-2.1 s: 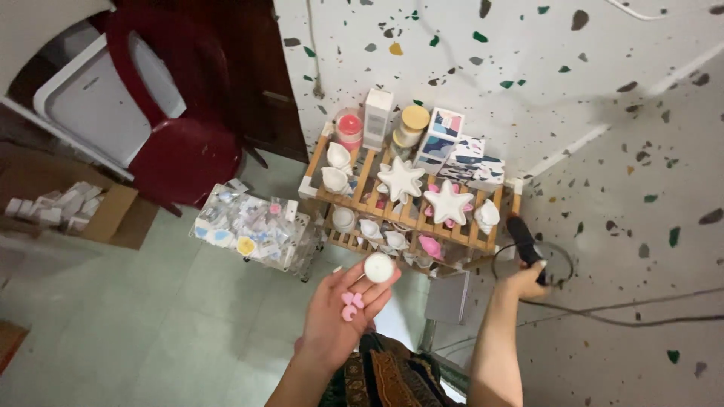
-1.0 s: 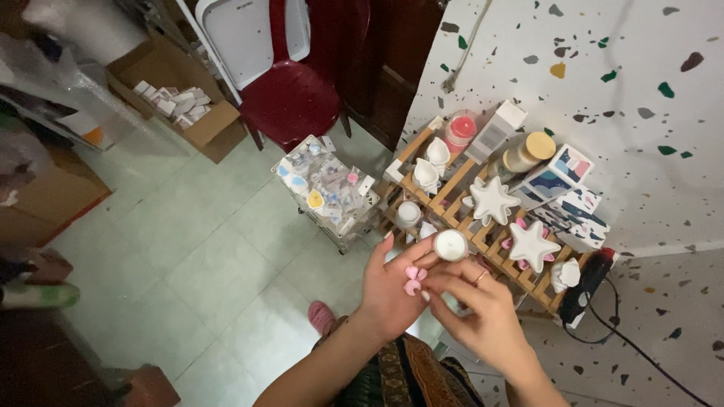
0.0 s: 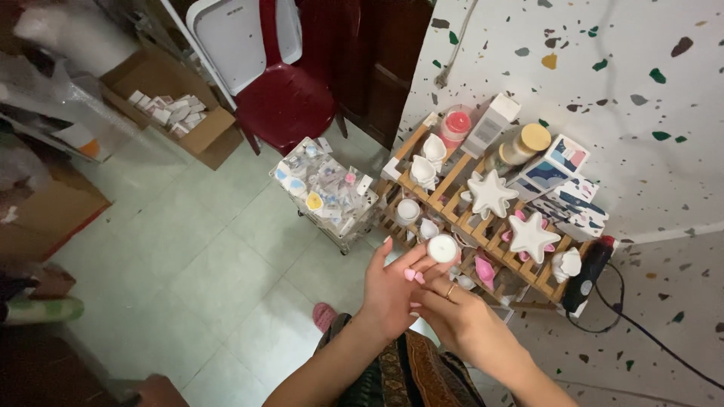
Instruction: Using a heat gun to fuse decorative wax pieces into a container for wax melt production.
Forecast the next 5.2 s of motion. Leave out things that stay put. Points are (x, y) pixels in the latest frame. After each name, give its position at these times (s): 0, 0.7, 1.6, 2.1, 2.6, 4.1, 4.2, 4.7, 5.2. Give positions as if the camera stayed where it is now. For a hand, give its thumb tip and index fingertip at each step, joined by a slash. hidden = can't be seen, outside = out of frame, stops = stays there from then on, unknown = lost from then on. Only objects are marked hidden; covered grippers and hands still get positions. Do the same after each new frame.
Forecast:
small round container of white wax: (442, 249) (445, 251) (445, 254) (445, 253) (446, 253) (451, 261) (453, 264) (458, 272) (458, 264)
pink wax heart: hidden (455, 246) (451, 250) (450, 250) (451, 249) hidden hidden (467, 274) (464, 261)
pink wax heart: (420, 278) (421, 279) (421, 280) (420, 280) (421, 279) (455, 280) (459, 280) (456, 278) (455, 266)
left hand: (386, 238)/(442, 241) (401, 243)/(444, 243) (402, 244)/(446, 244) (401, 244)/(446, 244) (400, 243)/(444, 244) (402, 242)/(451, 250) (406, 243)/(454, 254) (413, 248)/(457, 263) (407, 242)/(459, 257)
right hand: (419, 315)/(415, 299) (460, 251)/(456, 244) (457, 247)/(455, 246) (457, 248)/(457, 245) (462, 248)/(462, 242) (462, 292)/(455, 273) (467, 289)/(459, 268) (466, 293)/(456, 268) (449, 298)/(443, 284)

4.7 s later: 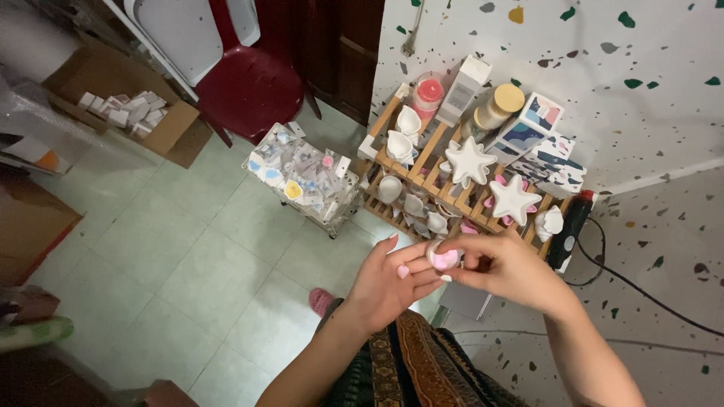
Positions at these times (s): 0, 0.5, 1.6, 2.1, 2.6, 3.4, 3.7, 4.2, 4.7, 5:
small round container of white wax: (442, 254) (441, 247) (437, 235) (435, 235) (439, 239) (434, 242) (430, 239) (425, 232) (422, 234) (408, 238)
pink wax heart: (451, 256) (446, 243) (442, 231) (441, 231) hidden hidden hidden hidden hidden hidden
pink wax heart: (440, 261) (439, 250) (434, 240) (432, 239) hidden hidden hidden hidden hidden hidden
pink wax heart: (403, 271) (403, 268) (407, 277) (444, 254) (436, 235) (430, 240) hidden hidden hidden hidden
left hand: (394, 236)/(441, 245) (387, 231)/(441, 239) (376, 226)/(432, 224) (376, 225)/(432, 222) (382, 228)/(438, 227) (383, 230)/(434, 231) (379, 230)/(429, 228) (381, 234)/(421, 220) (380, 236)/(418, 221) (362, 241)/(405, 225)
right hand: (451, 275)/(439, 252) (435, 283)/(427, 270) (417, 293)/(412, 270) (446, 267)/(446, 250) (440, 247)/(443, 228) (441, 239)/(439, 230) (439, 242)/(437, 226) (421, 252)/(427, 230) (418, 254)/(424, 232) (419, 253)/(419, 231)

